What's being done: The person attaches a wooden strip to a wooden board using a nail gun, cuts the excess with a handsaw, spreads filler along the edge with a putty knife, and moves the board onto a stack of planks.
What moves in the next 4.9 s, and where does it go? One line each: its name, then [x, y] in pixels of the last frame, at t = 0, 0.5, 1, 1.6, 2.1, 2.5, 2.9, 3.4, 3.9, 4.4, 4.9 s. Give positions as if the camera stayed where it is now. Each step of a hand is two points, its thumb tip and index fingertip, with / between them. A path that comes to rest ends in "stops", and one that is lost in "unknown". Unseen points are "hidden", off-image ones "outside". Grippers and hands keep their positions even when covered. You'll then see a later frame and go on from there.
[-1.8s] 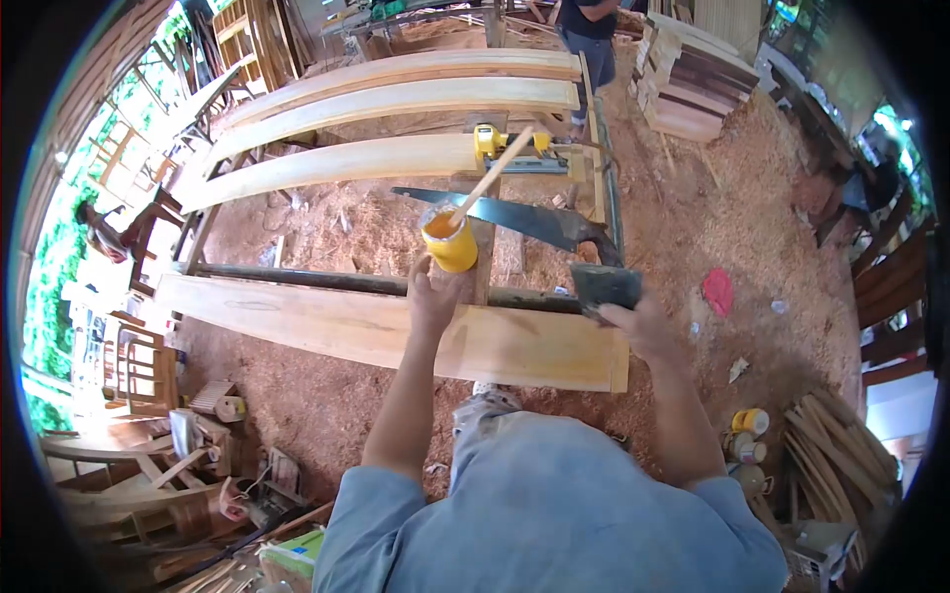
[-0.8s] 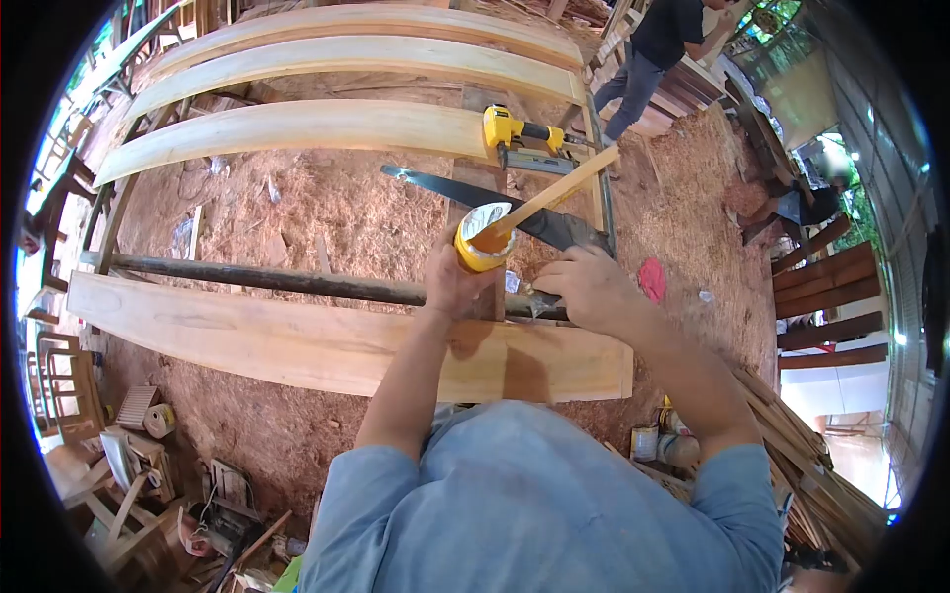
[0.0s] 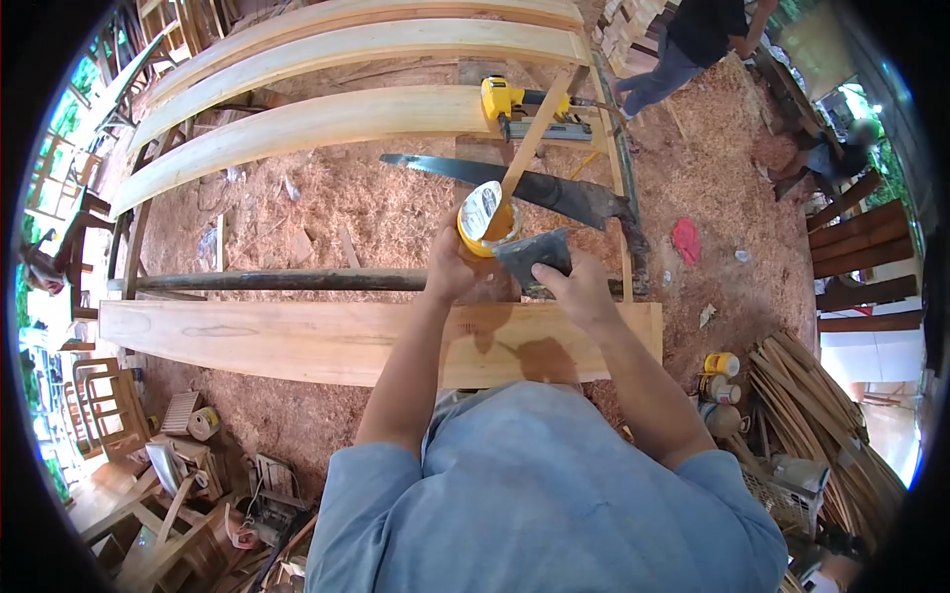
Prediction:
wide metal putty knife: [534, 258] [537, 255] [524, 267] [550, 230] [533, 249] [509, 253] [551, 224] [538, 247] [553, 222] [532, 241] [524, 241]
right hand: [538, 264]/[532, 256] [537, 258]/[532, 251] [549, 263]/[524, 248] [555, 226]/[549, 220] [543, 254]/[538, 238] [525, 259]/[518, 244] [563, 228]/[547, 211] [560, 252]/[539, 236] [564, 227]/[557, 210] [543, 246]/[537, 230] [535, 247]/[525, 232]

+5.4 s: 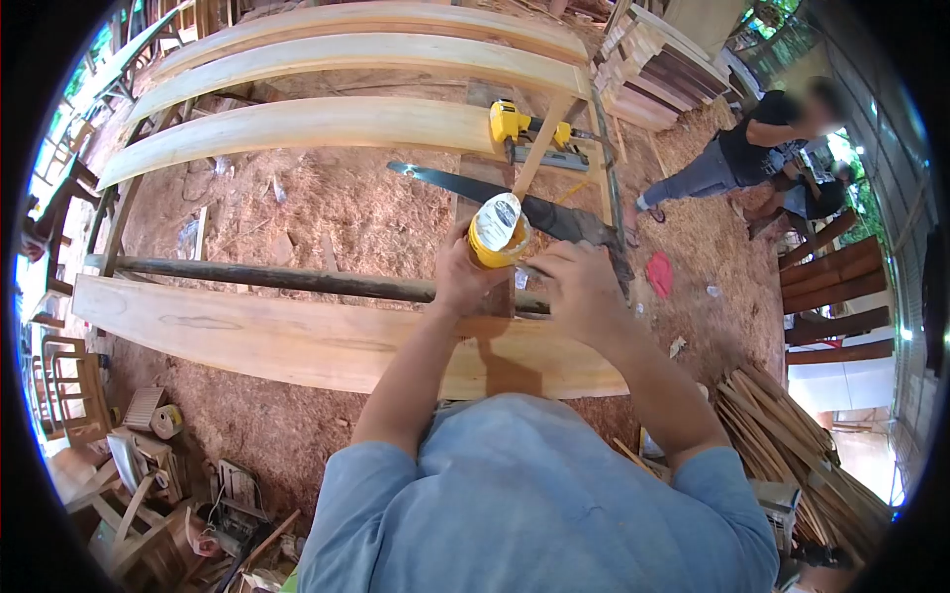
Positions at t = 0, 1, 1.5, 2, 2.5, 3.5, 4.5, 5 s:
yellow filler can with stirring stick: [499, 236] [497, 237] [494, 242] [494, 242] [498, 242] [498, 245] [490, 258] [493, 258]
wide metal putty knife: [534, 270] [579, 252] [557, 243] [551, 250] [534, 266] [537, 262] [571, 278] [565, 289]
left hand: [508, 262]/[489, 224] [506, 270]/[482, 231] [504, 265]/[491, 232] [506, 265]/[483, 229] [512, 269]/[486, 233] [511, 277]/[491, 240] [486, 291]/[493, 253] [495, 294]/[496, 256]
right hand: [553, 274]/[540, 259] [575, 252]/[575, 241] [554, 247]/[556, 246] [544, 253]/[548, 256] [534, 268]/[538, 255] [556, 276]/[540, 254] [573, 281]/[565, 265] [565, 293]/[562, 287]

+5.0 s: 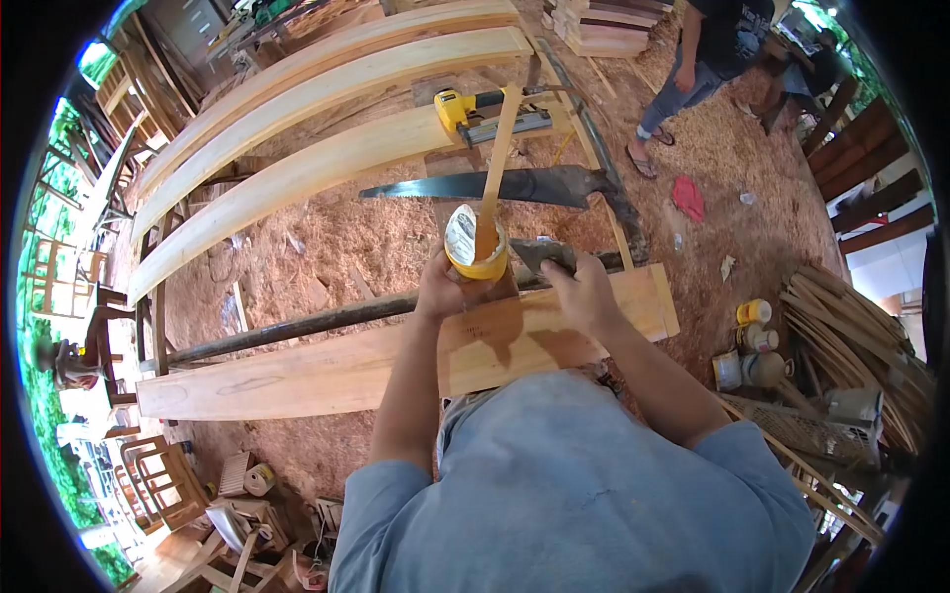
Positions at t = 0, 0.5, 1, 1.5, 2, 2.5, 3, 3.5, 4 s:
yellow filler can with stirring stick: [477, 248] [478, 245] [474, 240] [476, 238] [478, 238] [480, 241] [389, 286] [402, 305] [565, 292]
wide metal putty knife: [543, 258] [539, 260] [510, 279] [528, 249] [553, 241] [610, 307] [556, 286] [482, 253] hidden
left hand: [490, 281]/[479, 244] [497, 274]/[475, 239] [491, 260]/[471, 232] [504, 265]/[473, 230] [505, 262]/[473, 232] [511, 266]/[475, 226] [415, 303]/[369, 274] [420, 320]/[382, 290] [568, 323]/[561, 261]
right hand: [546, 261]/[545, 255] [542, 266]/[536, 248] [531, 290]/[510, 272] [532, 240]/[529, 235] [553, 238]/[555, 228] [620, 308]/[618, 301] [570, 282]/[562, 277] [526, 253]/[532, 245] [632, 373]/[642, 358]

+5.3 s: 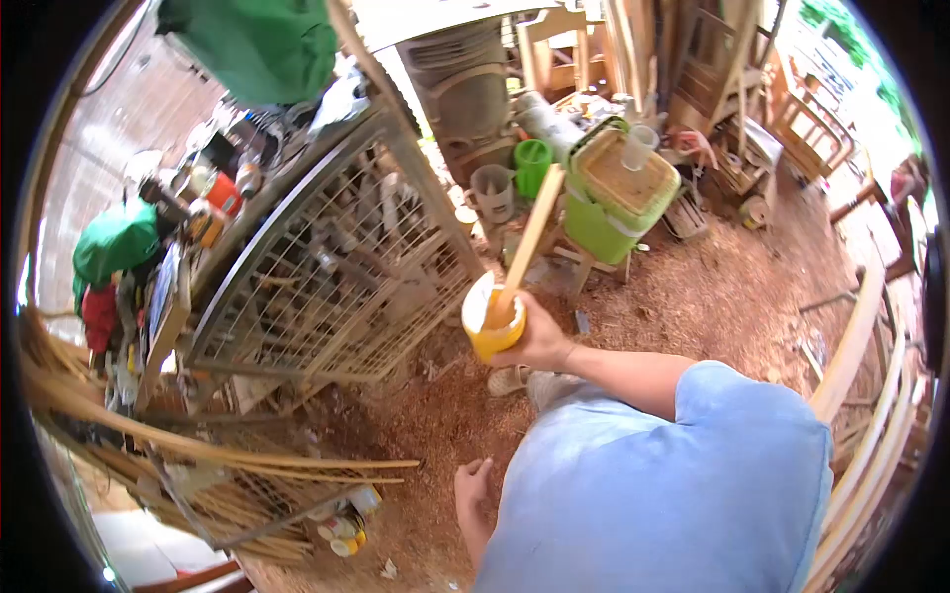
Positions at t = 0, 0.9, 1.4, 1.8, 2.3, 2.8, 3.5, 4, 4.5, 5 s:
yellow filler can with stirring stick: [494, 319] [526, 2] outside outside outside outside hidden hidden hidden hidden
long wooden board with end strip: [852, 338] [852, 338] [852, 338] [852, 338] [852, 338] [852, 338] [852, 338] [852, 338] [735, 471] [752, 457]
left hand: [488, 459]/[479, 459] [439, 316]/[437, 322] [438, 376]/[436, 386] [421, 369]/[422, 379] [417, 317]/[415, 325] [472, 293]/[466, 297] [561, 356]/[552, 350] [680, 402]/[672, 404] [794, 431]/[784, 419] [798, 428]/[787, 422]
right hand: [487, 361]/[488, 297] [514, 11]/outside outside outside [631, 49]/[629, 43] [636, 308]/[642, 303] [630, 590]/[632, 587] outside outside outside

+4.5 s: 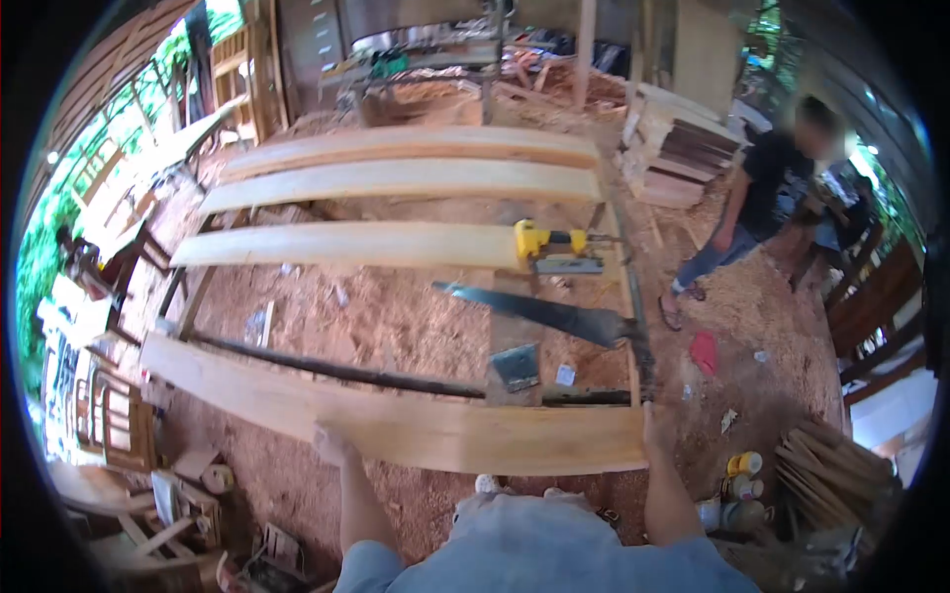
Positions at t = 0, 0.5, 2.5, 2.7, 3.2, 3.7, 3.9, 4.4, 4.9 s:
long wooden board with end strip: [401, 428] [374, 428] [316, 381] [270, 362] [250, 336] [241, 323] [228, 299] [288, 202] [336, 163]
left hand: [320, 414]/[323, 422] [315, 421]/[322, 424] [229, 354]/[231, 349] [225, 333]/[226, 331] [227, 314]/[226, 319] [225, 315]/[224, 316] [213, 287]/[212, 285] [250, 199]/[255, 201] [272, 170]/[279, 170]
right hand: [650, 402]/[665, 404] [655, 399]/[659, 406] [528, 422]/[538, 419] [538, 399]/[543, 400] [497, 369]/[512, 365] [490, 327]/[505, 326] [489, 326]/[505, 325] [539, 260]/[541, 257] [543, 158]/[549, 157]

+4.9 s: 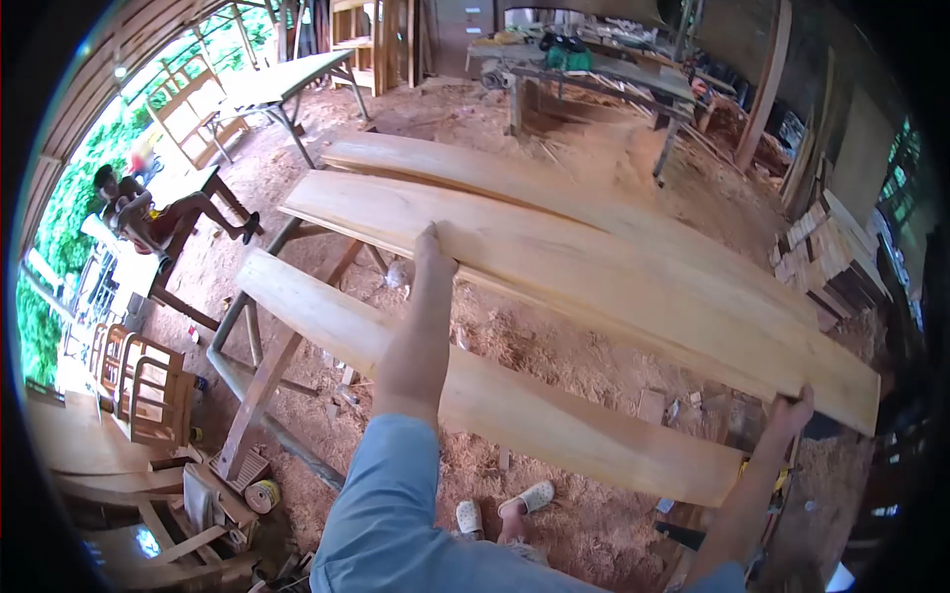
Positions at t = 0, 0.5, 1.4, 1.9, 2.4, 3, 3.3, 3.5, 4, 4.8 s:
long wooden board with end strip: [572, 277] [650, 314] [674, 322] [688, 325] [521, 267] stops
left hand: [428, 213]/[439, 214] [420, 222]/[430, 228] [505, 296]/[530, 244] [511, 292]/[531, 256] [552, 375]/[543, 350] [430, 549]/[422, 538] [419, 580]/[413, 572] [405, 591]/[399, 586] [399, 577]/[398, 575] [400, 581]/[395, 577]
right hand: [804, 381]/[804, 370] [738, 345]/[736, 341] [682, 395]/[693, 387] [682, 398]/[690, 396] [673, 402]/[675, 399] [564, 513]/[580, 501] [566, 551]/[574, 551] [580, 535]/[589, 535] [576, 536]/[584, 535] [575, 540]/[581, 538]

